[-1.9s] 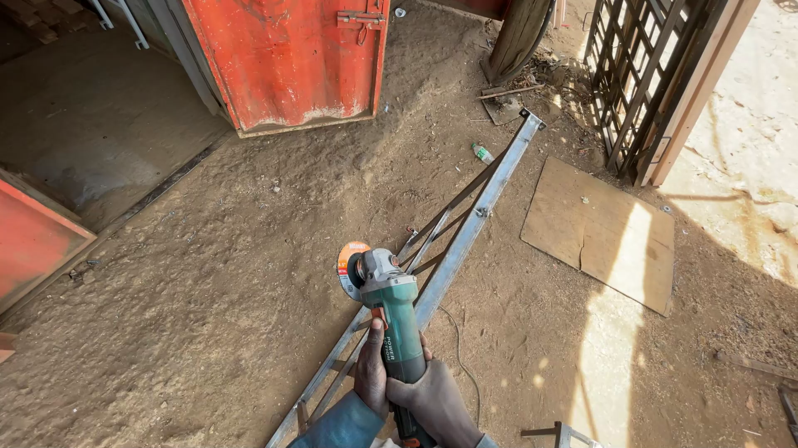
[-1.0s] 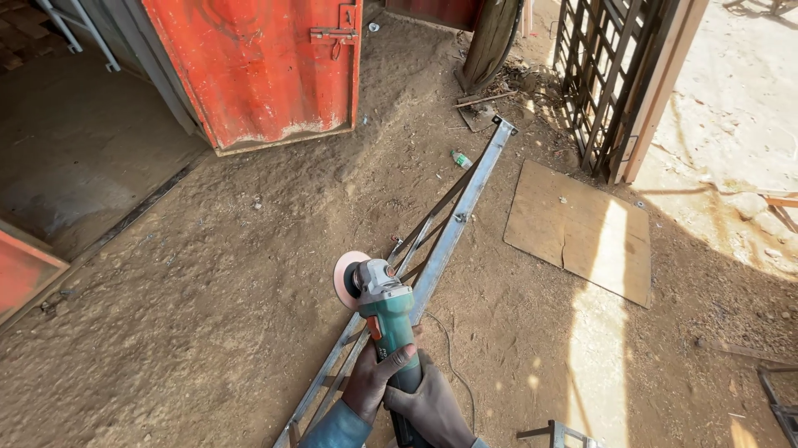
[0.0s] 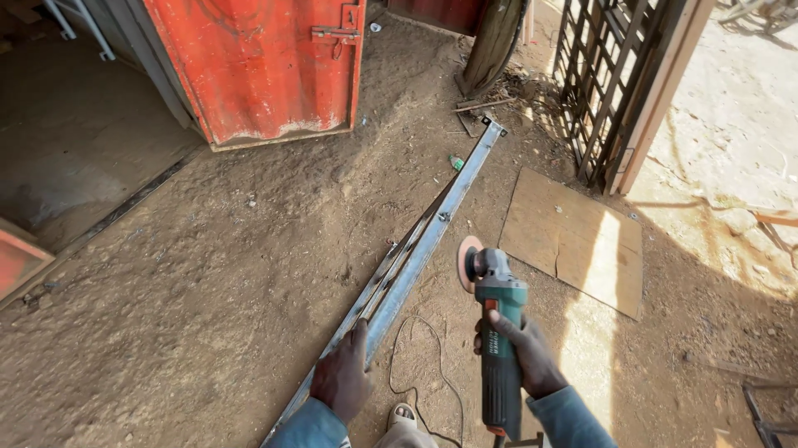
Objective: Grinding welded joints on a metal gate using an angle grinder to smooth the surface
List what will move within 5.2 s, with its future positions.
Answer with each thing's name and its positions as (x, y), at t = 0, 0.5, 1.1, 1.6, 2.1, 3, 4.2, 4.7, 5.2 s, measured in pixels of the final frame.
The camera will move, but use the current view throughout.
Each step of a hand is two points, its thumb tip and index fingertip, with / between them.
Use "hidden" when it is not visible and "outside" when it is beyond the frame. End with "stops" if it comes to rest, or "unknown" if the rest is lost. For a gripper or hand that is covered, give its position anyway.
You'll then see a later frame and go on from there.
green corded angle grinder: (500, 324) (506, 236) (484, 171) (472, 180) (478, 168) (472, 160) (484, 143) (473, 157) (490, 136)
welded metal gate: (384, 299) (360, 276) (387, 291) (381, 300) (385, 292) (381, 290) (382, 285) (383, 282) (386, 276)
left hand: (372, 363)/(362, 318) (346, 318)/(320, 297) (360, 312)/(325, 311) (351, 314)/(319, 312) stops
right hand: (490, 317)/(483, 321) (486, 238)/(491, 232) (457, 187)/(458, 175) (443, 200)/(444, 178) (442, 188)/(445, 172) (452, 182)/(448, 160) (462, 163)/(465, 144) (454, 180)/(451, 153) (466, 150)/(472, 137)

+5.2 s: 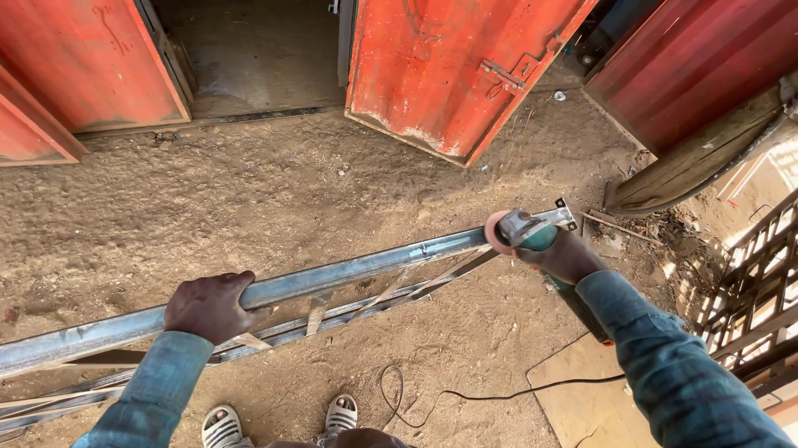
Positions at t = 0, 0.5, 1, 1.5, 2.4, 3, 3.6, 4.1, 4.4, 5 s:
green corded angle grinder: (549, 254) (532, 263) (603, 241) (573, 245) (604, 248) (570, 256) (527, 260) (488, 265) (490, 263) (449, 255)
welded metal gate: (289, 309) (293, 308) (296, 308) (296, 309) (300, 311) (299, 307) (290, 312) (278, 317) (267, 313) (203, 326)
left hand: (268, 314)/(253, 288) (269, 310)/(250, 288) (273, 315)/(252, 282) (271, 313)/(250, 291) (276, 320)/(249, 302) (270, 311)/(244, 293) (273, 317)/(254, 293) (270, 310)/(252, 286) (272, 305)/(259, 279) (141, 279)/(127, 307)
right hand: (509, 250)/(530, 242) (493, 266)/(514, 249) (573, 239)/(596, 234) (542, 243)/(554, 232) (574, 239)/(589, 235) (539, 251)/(550, 248) (489, 258)/(514, 251) (436, 269)/(463, 244) (446, 271)/(479, 248) (401, 265)/(438, 237)

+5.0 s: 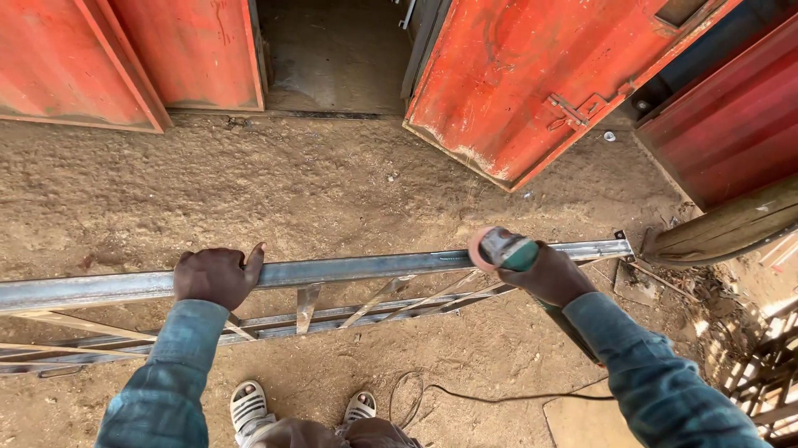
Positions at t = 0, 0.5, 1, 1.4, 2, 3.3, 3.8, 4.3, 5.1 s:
green corded angle grinder: (534, 274) (472, 272) (501, 271) (445, 267) (415, 263) (425, 259) (433, 263) (377, 261) (326, 267)
welded metal gate: (299, 300) (291, 295) (280, 295) (267, 295) (229, 291) (164, 286) (191, 288) (189, 297) (168, 293)
left hand: (261, 250)/(238, 272) (254, 241)/(238, 265) (251, 239)/(240, 265) (201, 241)/(186, 261) (146, 230)/(132, 257) (112, 230)/(107, 254) (118, 226)/(112, 249) (114, 230)/(110, 251) (42, 223)/(39, 242)
right hand: (490, 275)/(521, 256) (430, 278)/(464, 253) (452, 270)/(485, 251) (402, 272)/(437, 248) (376, 273)/(406, 246) (375, 259)/(406, 239) (380, 259)/(410, 240) (329, 269)/(361, 241) (261, 276)/(306, 254)

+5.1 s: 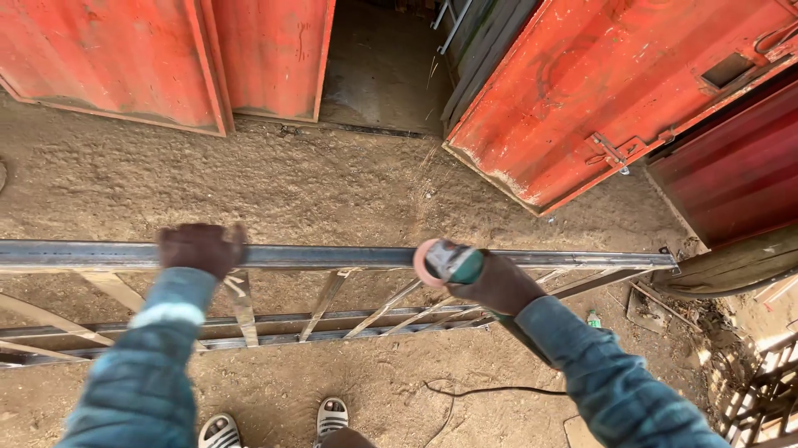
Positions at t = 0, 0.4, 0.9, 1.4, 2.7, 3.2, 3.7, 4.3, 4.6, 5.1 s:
green corded angle grinder: (485, 281) (503, 276) (477, 275) (408, 269) (415, 285) (300, 272) (363, 273) (214, 274) (98, 287) (78, 322)
welded metal gate: (324, 294) (303, 295) (283, 299) (275, 302) (203, 306) (206, 310) (189, 310) (116, 311) (60, 322) outside
left hand: (242, 226)/(220, 241) (182, 224)/(163, 252) (179, 229)/(172, 250) (180, 230)/(170, 249) (12, 224)/(17, 247) (19, 220)/(20, 244) (17, 212)/(17, 236) outside outside outside
right hand: (433, 285)/(456, 268) (466, 281)/(477, 267) (422, 279)/(447, 265) (364, 277)/(394, 253) (358, 292)/(391, 275) (251, 289)/(279, 255) (296, 287)/(343, 259) (148, 284)/(201, 264) (12, 312)/(99, 280) outside/(97, 308)

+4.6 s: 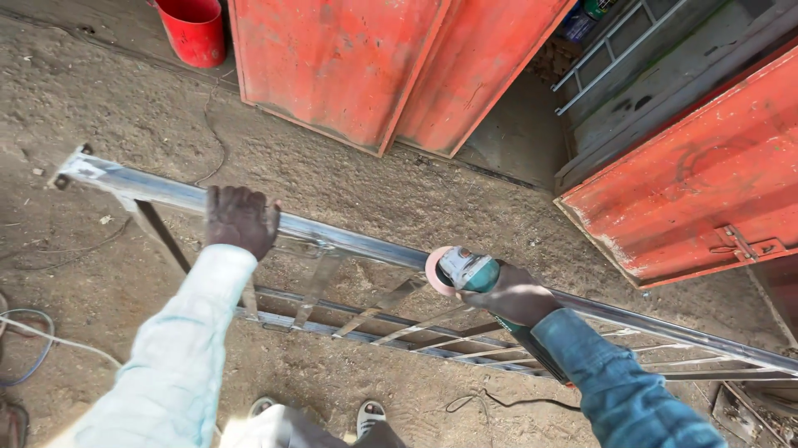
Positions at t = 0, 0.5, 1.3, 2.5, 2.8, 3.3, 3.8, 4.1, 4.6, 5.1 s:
green corded angle grinder: (501, 292) (496, 314) (488, 298) (466, 266) (427, 253) (367, 243) (334, 238) (321, 235) (321, 235) (360, 256)
welded metal gate: (393, 301) (376, 310) (379, 299) (378, 288) (357, 283) (352, 265) (327, 270) (303, 266) (294, 267) (282, 263)
left hand: (281, 205)/(259, 209) (273, 219)/(252, 223) (279, 211)/(258, 216) (273, 206)/(259, 209) (188, 182)/(169, 189) (151, 151)/(147, 167) (148, 160)/(139, 143) (104, 129)/(132, 140) (98, 126)/(125, 142) (84, 129)/(121, 145)
right hand: (455, 297)/(479, 285) (438, 307)/(483, 305) (428, 292)/(454, 284) (410, 278)/(446, 251) (377, 259)/(419, 238) (318, 243)/(346, 235) (272, 254)/(329, 235) (266, 242)/(321, 219) (264, 239)/(320, 221) (309, 253)/(356, 244)

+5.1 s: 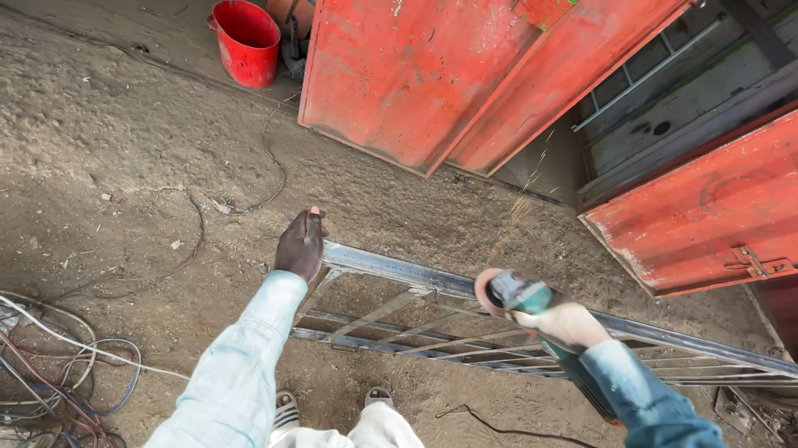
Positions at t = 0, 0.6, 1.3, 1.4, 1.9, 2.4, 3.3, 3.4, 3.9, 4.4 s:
green corded angle grinder: (551, 319) (499, 294) (480, 294) (474, 292) (411, 293) (396, 304) (387, 290) (418, 294) (488, 329) (396, 297)
welded metal gate: (496, 329) (491, 329) (473, 332) (471, 332) (459, 316) (471, 327) (498, 323) (499, 319) (506, 319) (518, 324)
left hand: (314, 210)/(325, 217) (308, 205)/(319, 207) (300, 220)/(319, 222) (298, 221)/(319, 220) (281, 240)/(303, 229) (309, 309)/(306, 282) (317, 298)/(318, 286) (318, 295)/(317, 286) (315, 301)/(316, 289) (305, 301)/(310, 293)
right hand: (509, 317)/(530, 302) (454, 300)/(481, 275) (442, 308)/(451, 288) (434, 307)/(450, 290) (370, 307)/(393, 286) (351, 311)/(386, 307) (334, 295)/(363, 274) (363, 291)/(392, 271) (441, 314)/(483, 323) (355, 289)/(379, 296)

